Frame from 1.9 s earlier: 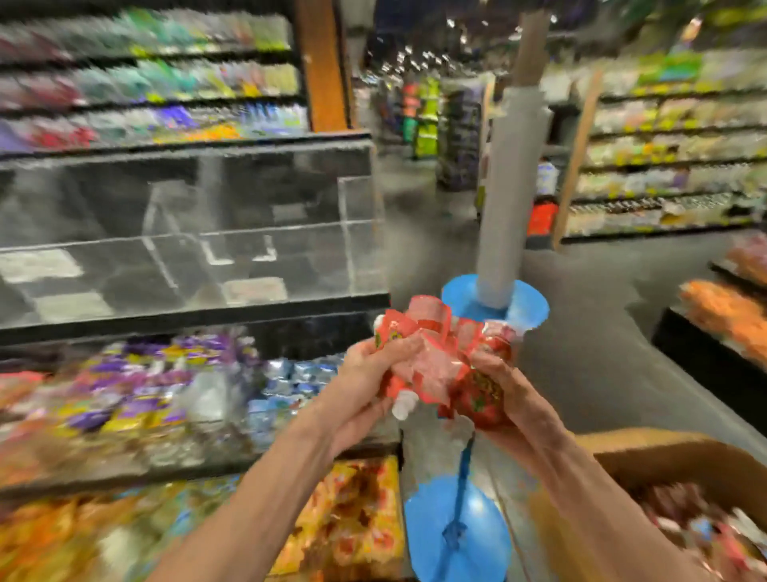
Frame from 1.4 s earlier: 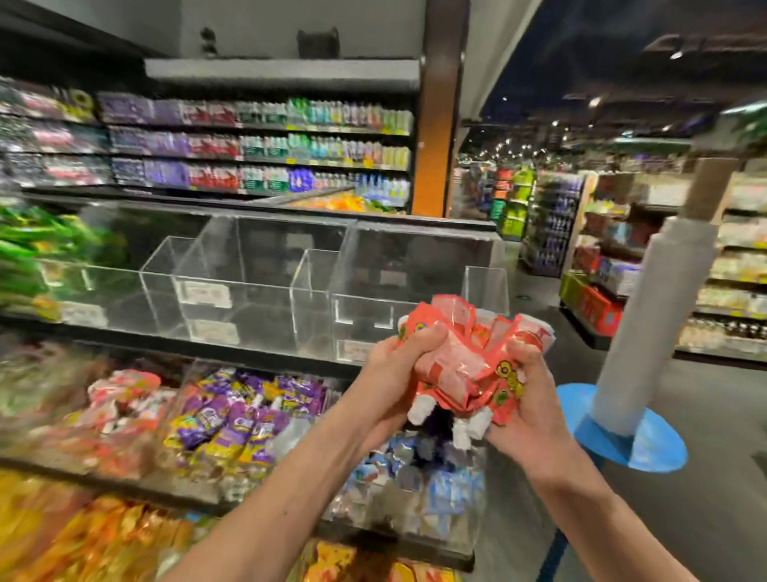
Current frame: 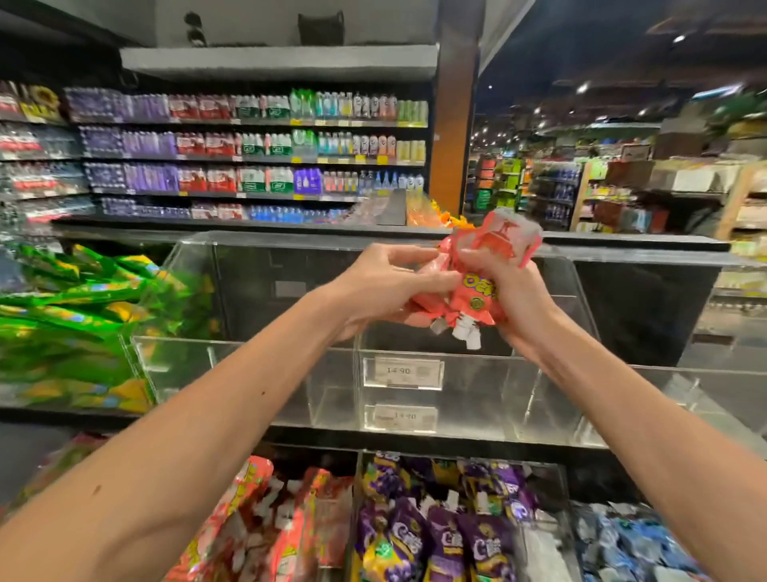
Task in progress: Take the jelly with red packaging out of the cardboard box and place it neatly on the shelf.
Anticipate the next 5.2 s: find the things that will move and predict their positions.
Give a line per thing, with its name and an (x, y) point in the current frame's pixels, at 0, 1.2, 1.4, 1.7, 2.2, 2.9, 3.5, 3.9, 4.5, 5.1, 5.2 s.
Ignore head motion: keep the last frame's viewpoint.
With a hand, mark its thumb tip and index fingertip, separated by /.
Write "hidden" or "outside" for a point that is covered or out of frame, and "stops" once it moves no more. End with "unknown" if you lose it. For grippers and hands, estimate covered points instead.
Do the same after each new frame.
bunch of red jelly pouches: (479, 278) (431, 308) (438, 298) (439, 301) (439, 307) (448, 294) (442, 311) (441, 322) (446, 313) (459, 283) (455, 281)
left hand: (463, 279)/(452, 261) (414, 363)/(394, 354) (402, 333)/(398, 325) (419, 311)/(433, 307) (443, 331)/(422, 318) (403, 368)/(424, 350) (404, 381)/(412, 371) (403, 365)/(401, 359) (431, 322)/(447, 295) (443, 353)/(449, 327) (445, 369)/(457, 334)
right hand: (456, 258)/(448, 256) (423, 323)/(433, 308) (425, 309)/(441, 299) (431, 293)/(444, 300) (445, 296)/(454, 290) (458, 307)/(459, 293) (453, 324)/(449, 311) (451, 336)/(444, 322) (436, 317)/(441, 318) (448, 292)/(466, 300) (438, 287)/(461, 302)

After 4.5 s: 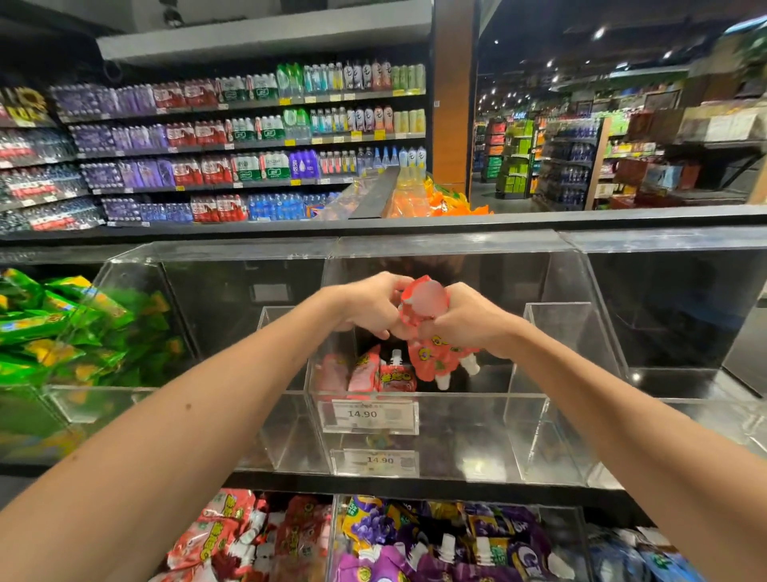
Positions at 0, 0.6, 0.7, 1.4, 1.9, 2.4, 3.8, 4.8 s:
bunch of red jelly pouches: (429, 326) (443, 288) (438, 286) (443, 331) (430, 384) (430, 391) hidden hidden
left hand: (410, 340)/(430, 302) (430, 372)/(437, 339) (433, 392)/(448, 345) (429, 404)/(425, 390) (390, 402)/(405, 369) (398, 401)/(399, 374) unknown
right hand: (416, 333)/(423, 333) (431, 299)/(454, 307) (417, 296)/(447, 312) (433, 332)/(454, 337) (453, 409)/(453, 397) (448, 405)/(445, 397) unknown

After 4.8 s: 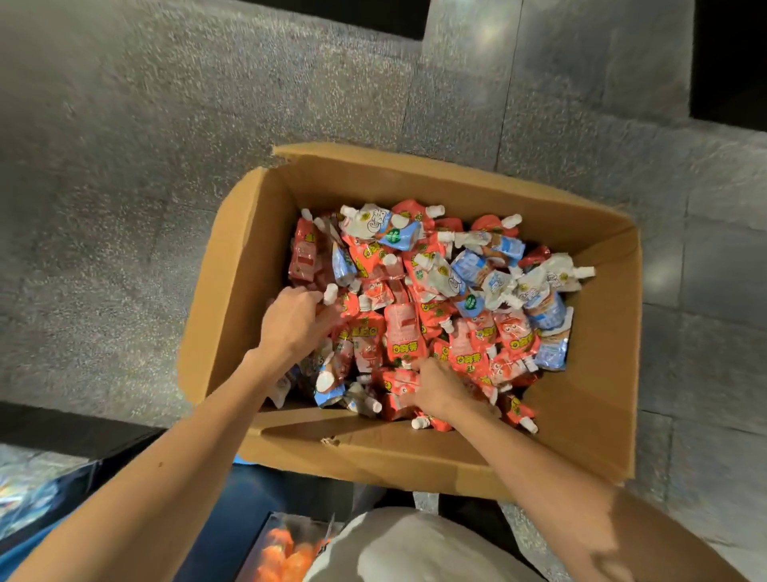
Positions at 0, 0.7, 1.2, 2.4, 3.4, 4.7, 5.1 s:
bunch of red jelly pouches: (342, 308) (372, 343) (367, 336) hidden hidden hidden hidden
left hand: (342, 304)/(317, 324) (388, 320)/(379, 342) (388, 322)/(378, 343) unknown
right hand: (399, 399)/(413, 370) (399, 346)/(398, 353) (402, 347)/(403, 347) unknown

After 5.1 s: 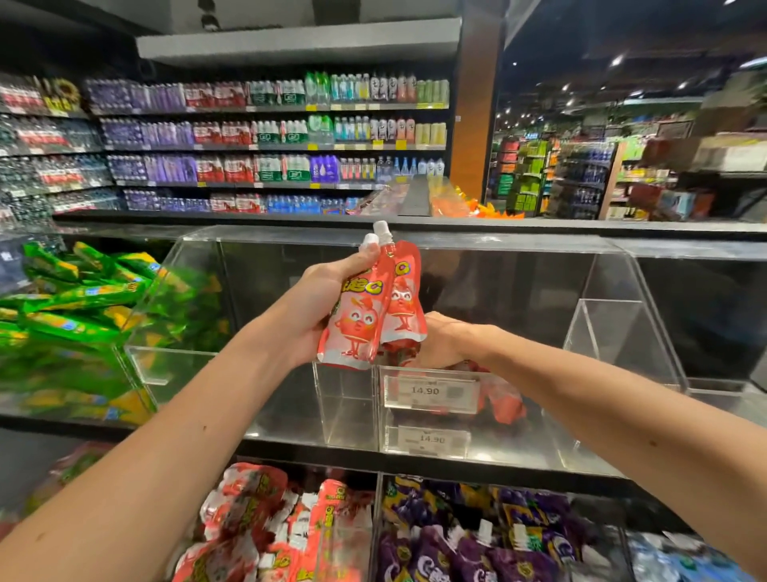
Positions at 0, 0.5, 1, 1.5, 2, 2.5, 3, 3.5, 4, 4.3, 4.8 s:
bunch of red jelly pouches: (374, 300) (414, 302) (486, 338) (482, 330) (476, 344) (478, 337) (495, 360) (498, 373) (507, 399) stops
left hand: (385, 250)/(398, 279) (424, 248)/(425, 277) (496, 267)/(481, 304) (464, 315)/(451, 315) (460, 332)/(435, 309) (451, 336)/(442, 319) (513, 383)/(494, 360) (512, 394)/(483, 367) (575, 315)/(551, 335) outside unknown
right hand: (395, 376)/(404, 360) (453, 252)/(422, 295) (468, 313)/(476, 332) (474, 320)/(475, 329) (478, 346)/(471, 330) (479, 344)/(504, 321) (483, 348)/(482, 349) (507, 363)/(513, 368) (648, 418)/(628, 431) outside unknown

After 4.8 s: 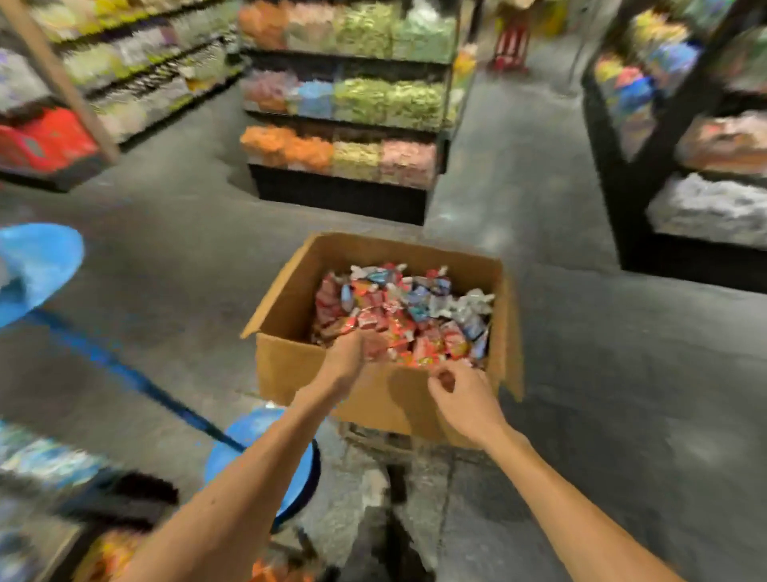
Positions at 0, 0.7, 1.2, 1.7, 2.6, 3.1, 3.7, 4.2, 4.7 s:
bunch of red jelly pouches: hidden (382, 374) (377, 374) (383, 380) (349, 315) (362, 279) outside hidden hidden
left hand: (381, 356)/(379, 355) (396, 348)/(385, 325) (393, 352)/(383, 356) (374, 372)/(371, 369) (350, 316)/(343, 309) (360, 285)/(347, 289) unknown
right hand: (428, 379)/(425, 381) (416, 377)/(423, 364) (403, 389)/(414, 384) (385, 387)/(410, 379) (398, 358)/(396, 357) (376, 260)/(373, 253) outside unknown

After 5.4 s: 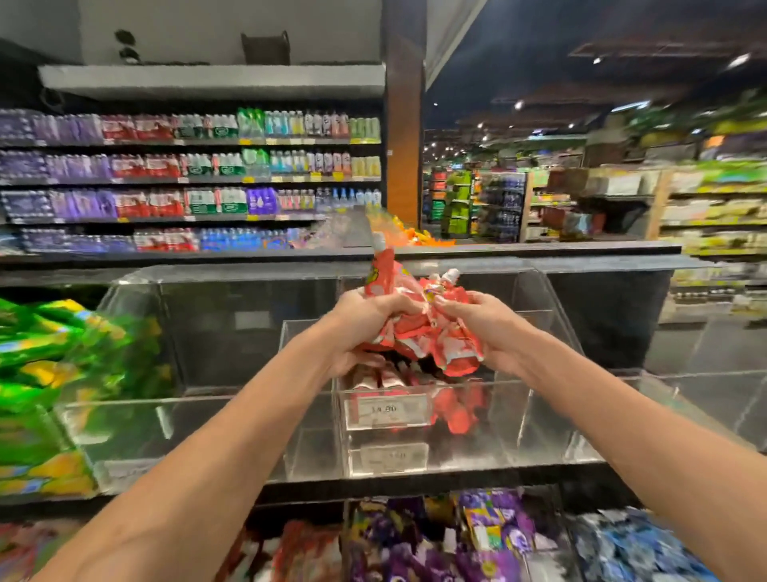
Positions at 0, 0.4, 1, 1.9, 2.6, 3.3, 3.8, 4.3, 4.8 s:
bunch of red jelly pouches: (419, 318) (425, 337) (419, 339) (421, 328) (466, 309) (458, 322) (443, 335) (467, 332) (449, 344)
left hand: (422, 312)/(415, 306) (407, 343)/(391, 326) (408, 348)/(395, 331) (409, 324)/(389, 318) (392, 388)/(381, 377) (401, 387)/(404, 386) (441, 355)/(420, 345) (381, 397)/(375, 399) (427, 383)/(425, 375)
right hand: (433, 304)/(429, 308) (433, 347)/(438, 347) (419, 344)/(447, 324) (413, 318)/(421, 312) (447, 295)/(479, 286) (436, 309)/(467, 294) (462, 277)/(455, 301) (457, 303)/(466, 299) (443, 314)/(443, 307)

